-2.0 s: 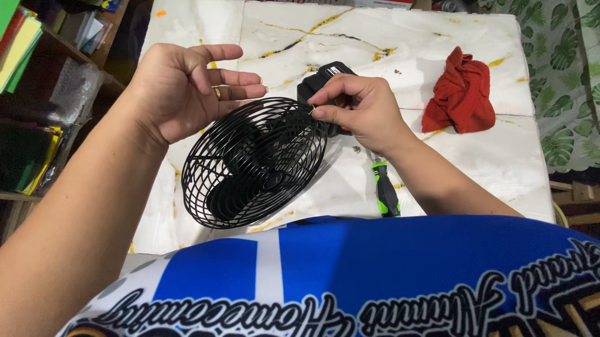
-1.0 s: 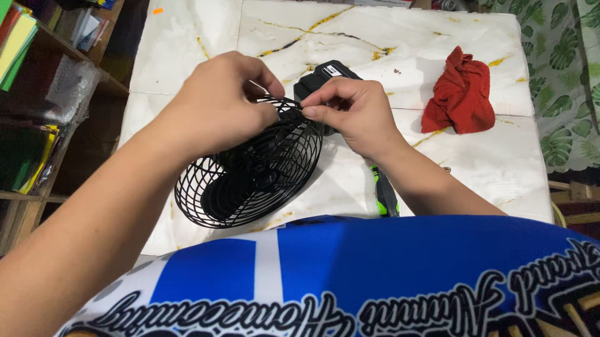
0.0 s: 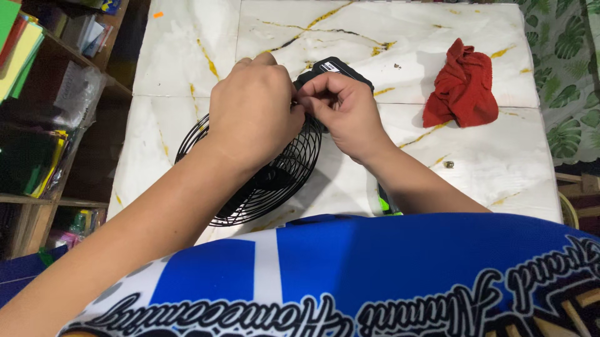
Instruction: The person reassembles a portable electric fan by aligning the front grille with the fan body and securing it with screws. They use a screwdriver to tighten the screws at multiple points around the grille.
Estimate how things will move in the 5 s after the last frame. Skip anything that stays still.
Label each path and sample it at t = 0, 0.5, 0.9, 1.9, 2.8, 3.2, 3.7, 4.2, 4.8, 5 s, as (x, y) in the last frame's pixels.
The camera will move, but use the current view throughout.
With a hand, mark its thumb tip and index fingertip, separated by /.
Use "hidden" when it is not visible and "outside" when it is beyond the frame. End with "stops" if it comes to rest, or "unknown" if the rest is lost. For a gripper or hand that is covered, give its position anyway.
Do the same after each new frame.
small metal screw: (357, 145) (357, 145) (357, 145) (362, 112) (298, 97) (322, 77) (314, 89) (308, 94) (299, 101) (299, 100)
right hand: (307, 101)/(301, 95) (348, 103)/(348, 99) (439, 71)/(439, 67) (365, 119)/(364, 114) (307, 101)/(308, 94) (335, 77)/(333, 78) (329, 84)/(325, 87) (308, 101)/(307, 95) (315, 110)/(307, 98) (315, 107)/(308, 99)

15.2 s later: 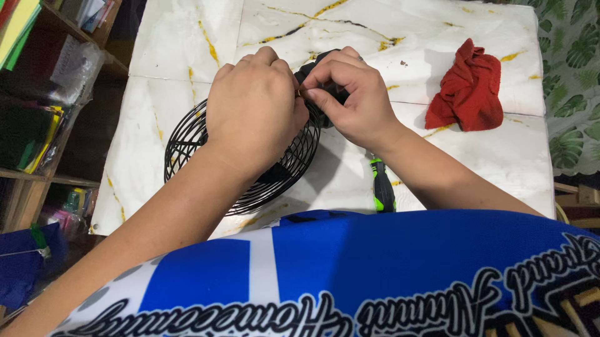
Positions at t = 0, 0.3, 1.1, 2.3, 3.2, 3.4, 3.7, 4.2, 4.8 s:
black portable fan: (266, 145) (266, 144) (266, 142) (267, 143) (266, 144) (261, 143) (258, 149) (256, 155) (259, 150)
small metal screw: (299, 92) (300, 94) hidden (302, 93) (298, 89) (289, 90) (280, 104) (288, 118) (295, 123)
left hand: (291, 101)/(280, 91) (293, 102)/(280, 91) (294, 100)/(283, 89) (296, 98)/(283, 90) (289, 101)/(281, 93) (281, 100)/(275, 87) (270, 113)/(270, 91) (285, 130)/(274, 117) (287, 134)/(281, 121)
right hand: (310, 95)/(312, 89) (312, 96)/(315, 89) (307, 91)/(316, 95) (312, 96)/(317, 92) (307, 91)/(309, 87) (296, 92)/(301, 87) (287, 105)/(296, 103) (296, 122)/(299, 117) (307, 131)/(303, 121)

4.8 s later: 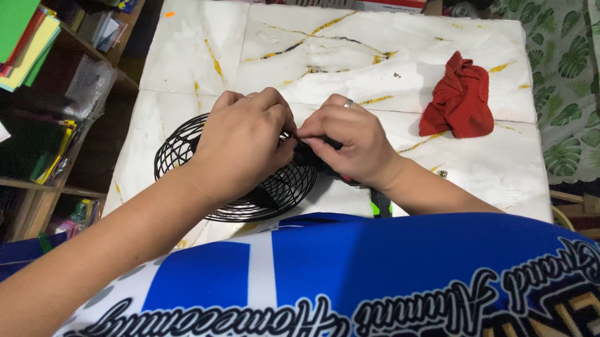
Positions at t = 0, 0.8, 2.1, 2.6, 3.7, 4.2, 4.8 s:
green and black screwdriver: (379, 200) (379, 200) (379, 200) (379, 200) (376, 193) (457, 144) (414, 145)
right hand: (308, 143)/(304, 134) (307, 140)/(310, 134) (307, 145)/(307, 135) (304, 139)/(306, 133) (367, 206)/(387, 171) (466, 168)/(454, 136) (426, 161)/(423, 128)

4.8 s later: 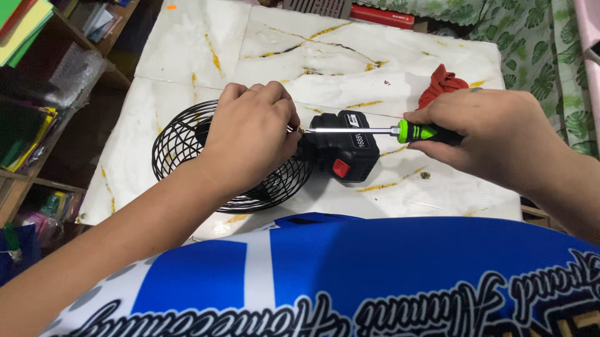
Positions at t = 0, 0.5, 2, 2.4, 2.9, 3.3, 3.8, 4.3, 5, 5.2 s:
green and black screwdriver: (405, 132) (402, 133) (395, 91) (395, 93) (396, 101) (394, 97) (396, 100) (392, 107) (392, 93) (392, 84)
left hand: (291, 139)/(288, 129) (293, 137)/(287, 129) (289, 135)/(283, 124) stops
right hand: (414, 152)/(412, 121) (414, 153)/(409, 122) (414, 99)/(414, 72) (421, 106)/(413, 70) (419, 123)/(406, 83) (418, 109)/(415, 84) (425, 109)/(424, 79) (428, 127)/(422, 85) (433, 103)/(431, 69) (431, 82)/(428, 55)

